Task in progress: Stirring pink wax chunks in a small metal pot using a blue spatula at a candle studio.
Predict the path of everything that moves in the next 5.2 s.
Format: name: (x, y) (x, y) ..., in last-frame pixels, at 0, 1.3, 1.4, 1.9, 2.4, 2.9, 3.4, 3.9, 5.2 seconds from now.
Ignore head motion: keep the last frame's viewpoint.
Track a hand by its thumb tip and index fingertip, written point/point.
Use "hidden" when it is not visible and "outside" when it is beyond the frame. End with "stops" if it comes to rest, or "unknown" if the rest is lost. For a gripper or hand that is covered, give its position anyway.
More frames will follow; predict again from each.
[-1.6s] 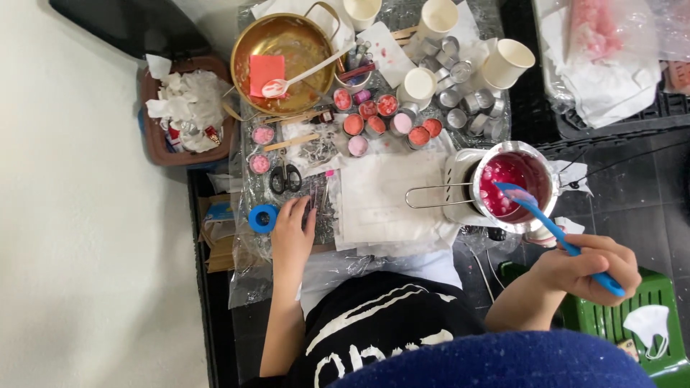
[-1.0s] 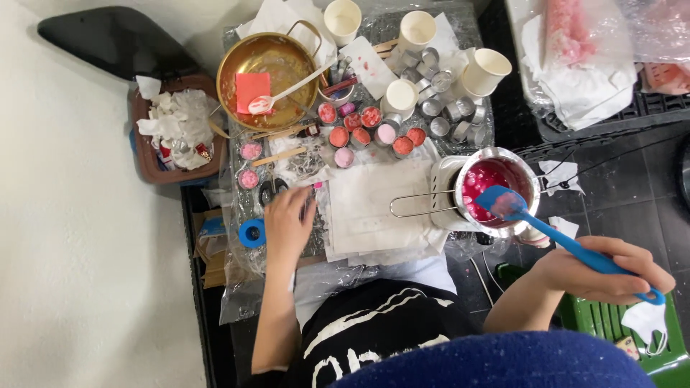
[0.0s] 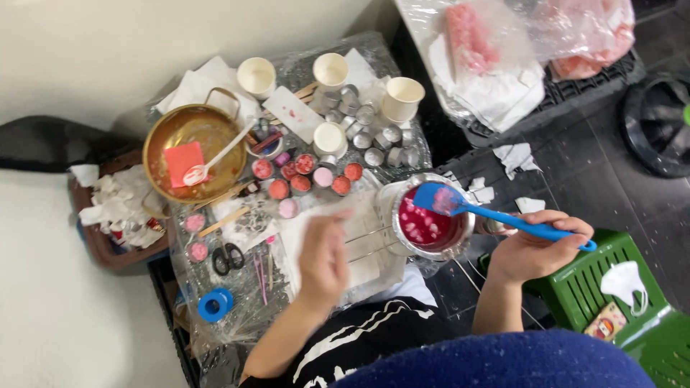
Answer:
blue silicone spatula: (501, 217) (449, 220) (448, 220) (452, 219) (450, 220) (438, 218) (437, 202) (430, 202) (427, 215)
small thin metal scraper: hidden (381, 216) (381, 216) (376, 210) (371, 206) (380, 202) (369, 193) (378, 197) (379, 198)
left hand: (338, 232)/(343, 217) (389, 223)/(387, 214) (387, 223)/(386, 213) (383, 219)/(380, 212) (372, 211)/(367, 212) (377, 210)/(377, 217) (366, 203)/(366, 210) (376, 206)/(373, 218) (376, 204)/(374, 215)
right hand: (584, 242)/(558, 224) (510, 237)/(491, 239) (511, 237)/(490, 238) (514, 239)/(493, 238) (521, 248)/(501, 238) (503, 260)/(486, 243) (504, 232)/(489, 223) (493, 233)/(480, 225) (487, 252)/(474, 239)

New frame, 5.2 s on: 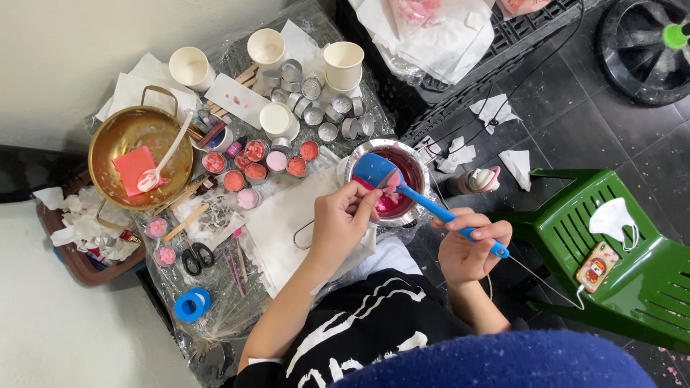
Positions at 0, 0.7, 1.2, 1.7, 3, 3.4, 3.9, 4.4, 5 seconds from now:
blue silicone spatula: (429, 205) (444, 189) (441, 190) (436, 189) (426, 195) (428, 192) (427, 191) (431, 196) (439, 192)
small thin metal scraper: (381, 186) (359, 181) (371, 182) (386, 187) (376, 180) (372, 177) (387, 188) (368, 177) (358, 180)
left hand: (377, 193)/(375, 204) (354, 197)/(353, 196) (364, 195)/(362, 193) (380, 197)/(381, 199) (372, 189)/(374, 195) (366, 191)/(370, 194) (382, 196)/(383, 201) (363, 188)/(365, 189) (354, 193)/(353, 192)
right hand: (490, 244)/(477, 231) (511, 211)/(495, 205) (521, 203)/(485, 206) (511, 204)/(479, 209) (506, 218)/(469, 215) (501, 209)/(468, 209) (503, 208)/(469, 209) (500, 214)/(471, 216) (488, 220)/(480, 210)

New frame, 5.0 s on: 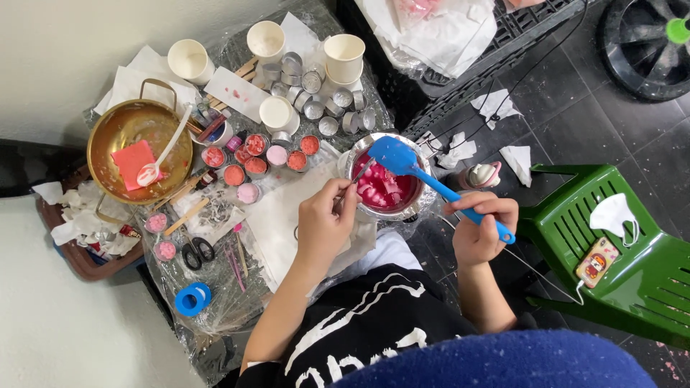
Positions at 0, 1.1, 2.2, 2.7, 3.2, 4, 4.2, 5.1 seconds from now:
blue silicone spatula: (440, 189) (446, 207) (444, 189) (427, 187) (448, 193) (427, 192) (425, 189) (439, 180)
small thin metal scraper: (359, 176) (370, 189) (321, 200) (230, 245) hidden hidden hidden hidden
left hand: (355, 189)/(353, 188) (367, 202)/(364, 202) (321, 212)/(323, 194) (232, 253)/(225, 243) (281, 242)/(268, 219) (348, 240)/(339, 209) (347, 239)/(339, 209) (356, 236)/(346, 205)
right hand: (489, 218)/(481, 207) (490, 246)/(481, 224) (477, 200)/(470, 195) (458, 188)/(449, 191) (481, 183)/(467, 191) (469, 178)/(458, 180) (467, 175)/(456, 173) (467, 165)/(455, 167)

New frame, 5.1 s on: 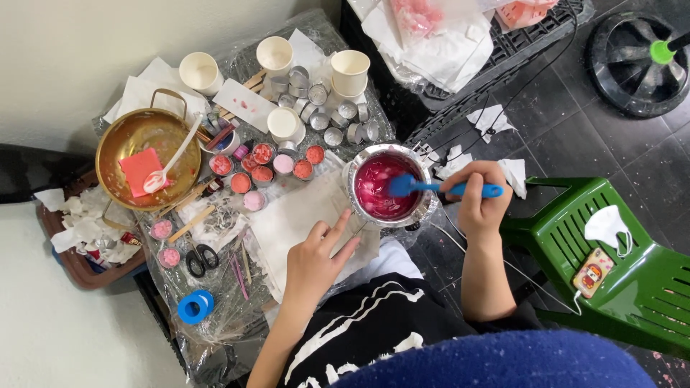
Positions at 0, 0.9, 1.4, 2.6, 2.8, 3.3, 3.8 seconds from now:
blue silicone spatula: (440, 188) (423, 191) (423, 188) (438, 186) stops
right hand: (467, 173)/(455, 175) (455, 171)/(450, 168) (455, 171)/(446, 172) (458, 162)/(448, 164) (455, 163)/(446, 165) stops

